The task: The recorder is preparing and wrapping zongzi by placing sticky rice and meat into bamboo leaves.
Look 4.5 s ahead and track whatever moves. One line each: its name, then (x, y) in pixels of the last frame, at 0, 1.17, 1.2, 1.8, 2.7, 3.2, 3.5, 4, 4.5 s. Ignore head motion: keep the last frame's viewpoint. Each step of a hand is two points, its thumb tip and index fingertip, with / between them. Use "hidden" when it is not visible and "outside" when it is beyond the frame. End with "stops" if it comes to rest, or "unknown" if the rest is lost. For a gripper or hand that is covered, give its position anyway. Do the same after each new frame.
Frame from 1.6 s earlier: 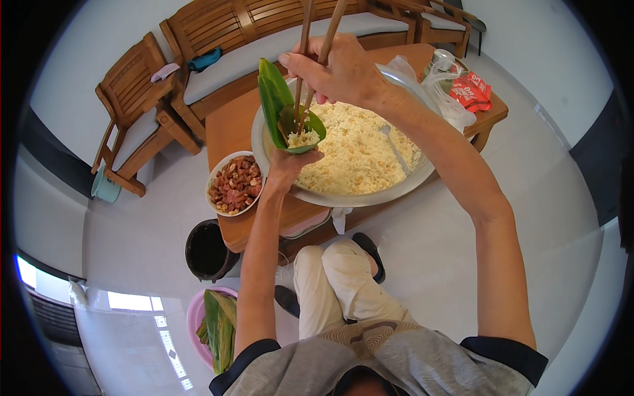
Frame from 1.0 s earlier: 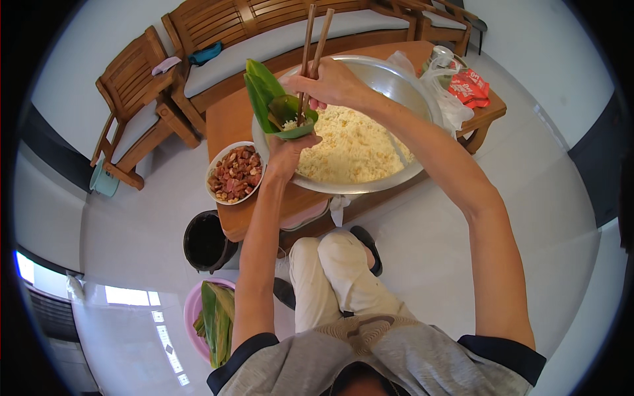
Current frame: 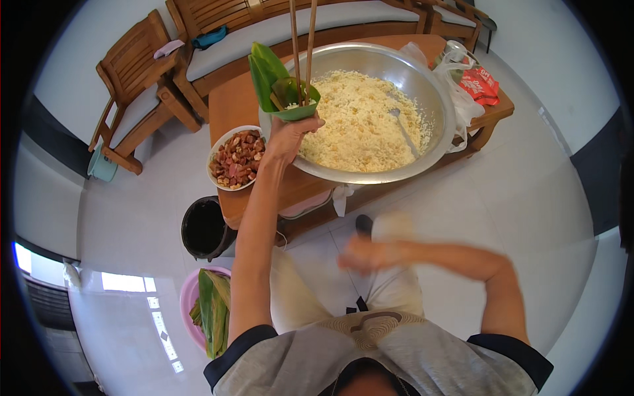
green bamboo leaf cone: (285, 92) (299, 114) (301, 115) (295, 104) (299, 103) (300, 115) (295, 111) (296, 105) (296, 103)
pair of wooden chopsticks: (302, 51) (340, 65) (343, 67) (328, 61) (367, 41) (318, 68) (318, 63) (329, 52) (336, 57)
left hand: (323, 123)/(316, 111) (332, 145)/(323, 126) (334, 147)/(324, 125) (327, 140)/(320, 121) (332, 140)/(325, 122) (333, 145)/(324, 129) stops
right hand: (347, 270)/(351, 266) (336, 272)/(338, 269) (334, 271)/(336, 268) (364, 120)/(365, 102) (357, 24)/(353, 39) (295, 79)/(304, 87) (294, 73)/(303, 83) (304, 62)/(310, 73) (312, 64)/(319, 75)

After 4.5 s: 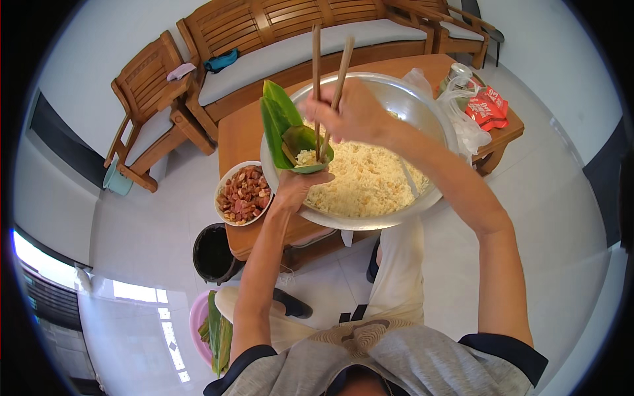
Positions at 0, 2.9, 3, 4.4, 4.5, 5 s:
green bamboo leaf cone: (295, 139) (312, 123) (299, 126) (196, 203) stops
pair of wooden chopsticks: (327, 97) hidden hidden (266, 158) stops
left hand: (331, 177)/(323, 163) (338, 158)/(310, 133) (318, 159)/(296, 136) (231, 208)/(222, 200) stops

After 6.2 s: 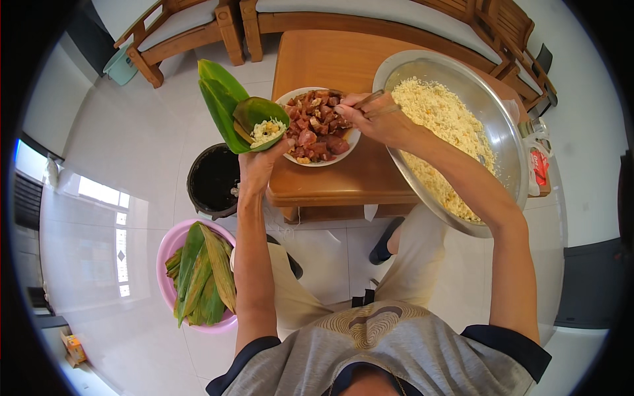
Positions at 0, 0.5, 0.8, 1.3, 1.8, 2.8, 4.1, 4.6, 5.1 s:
green bamboo leaf cone: (245, 118) (248, 118) (249, 118) (253, 117) (253, 119) (261, 118) (271, 116) stops
pair of wooden chopsticks: (361, 112) (374, 115) (366, 109) (355, 113) (360, 108) (353, 108) (413, 69) (389, 75) (388, 97)
piece of marinated meat: hidden hidden hidden hidden hidden hidden (341, 106) (290, 136) (287, 139)
left hand: (291, 141)/(281, 127) (292, 142)/(282, 129) (295, 143)/(284, 130) (299, 142)/(289, 129) (301, 143)/(291, 131) (306, 142)/(296, 124) (308, 144)/(302, 127) (316, 148)/(306, 125) (316, 149)/(304, 123)
right hand: (338, 106)/(342, 111) (345, 120)/(347, 122) (344, 105)/(348, 113) (331, 115)/(335, 112) (338, 108)/(343, 111) (331, 111)/(339, 115) (388, 53)/(384, 76) (338, 83)/(341, 103) (350, 87)/(347, 109)

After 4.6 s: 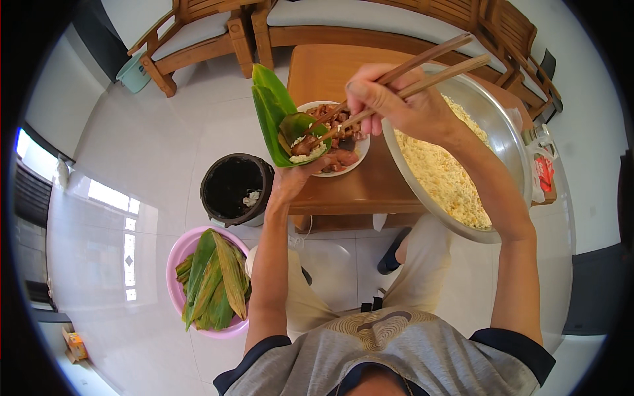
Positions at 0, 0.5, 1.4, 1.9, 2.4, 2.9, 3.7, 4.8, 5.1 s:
green bamboo leaf cone: (289, 130) (286, 131) (409, 104) (438, 110) (441, 112) (441, 115) (443, 113) (442, 116) (436, 109)
pair of wooden chopsticks: (391, 91) (391, 111) (451, 194) stops
metal spoon: hidden hidden hidden (479, 168) (490, 148) (478, 150) (498, 134) (482, 152) (486, 138)
piece of marinated meat: (305, 146) (302, 149) (421, 133) (442, 135) (444, 136) (445, 139) (444, 136) hidden hidden
left hand: (328, 159)/(318, 137) (328, 159)/(316, 135) (436, 157)/(434, 140) (450, 153)/(450, 138) (453, 155)/(451, 137) (453, 161)/(452, 143) (453, 160)/(449, 139) (454, 168)/(451, 145) (454, 162)/(451, 140)
right hand: (347, 98)/(351, 117) (359, 101)/(356, 122) (466, 173)/(468, 165) (479, 193)/(480, 178) (498, 163)/(497, 162) (476, 156)/(472, 158) (513, 143)/(510, 153) (505, 162)/(499, 170) (506, 157)/(504, 169)

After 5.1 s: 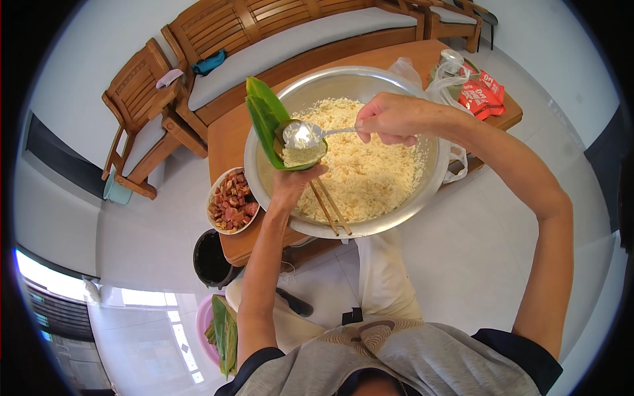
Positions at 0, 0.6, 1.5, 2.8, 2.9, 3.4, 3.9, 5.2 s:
metal spoon: (326, 133) (324, 146) (327, 146) (371, 115) (375, 114) (367, 119) (316, 119) (322, 146)
left hand: (328, 167)/(318, 148) (328, 163)/(315, 148) (330, 177)/(318, 153) (315, 160)/(303, 144) (316, 163)/(305, 146) (320, 167)/(310, 149) (325, 169)/(317, 153) (322, 165)/(312, 148)
right hand: (364, 132)/(371, 144) (356, 143)/(363, 155) (361, 141)/(372, 153) (390, 118)/(382, 114) (394, 116)/(388, 116) (388, 122)/(383, 120) (350, 123)/(338, 115) (347, 144)/(339, 140)

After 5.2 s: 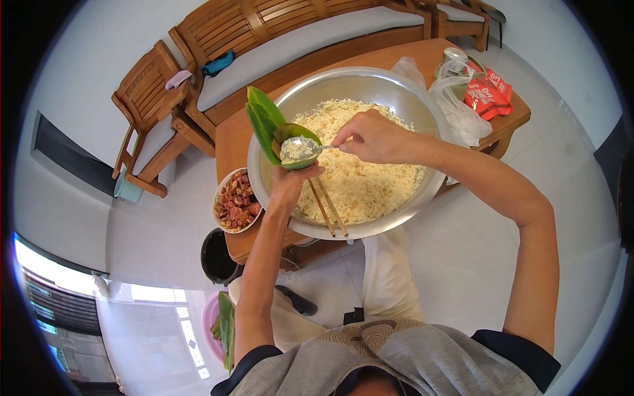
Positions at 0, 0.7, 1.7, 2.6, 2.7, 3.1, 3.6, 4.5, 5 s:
green bamboo leaf cone: (283, 139) (276, 138) (275, 163) (271, 163) (273, 164) (257, 173) (224, 208) (221, 243) (212, 257)
metal spoon: (320, 148) (314, 140) (353, 137) (353, 137) (353, 137) (353, 137) (353, 137) hidden hidden
left hand: (322, 166)/(312, 150) (318, 165)/(307, 149) (323, 187)/(306, 163) (314, 191)/(302, 176) (316, 192)/(304, 176) (311, 201)/(298, 184) (281, 228)/(268, 214) (255, 262)/(246, 249) (242, 269)/(230, 258)
right hand: (344, 146)/(336, 142) (341, 145)/(333, 145) (355, 142)/(350, 137) (343, 161)/(345, 158) (331, 152)/(333, 147) (297, 187)/(291, 184) (262, 213)/(254, 212) (226, 262)/(213, 262) (191, 274)/(182, 274)

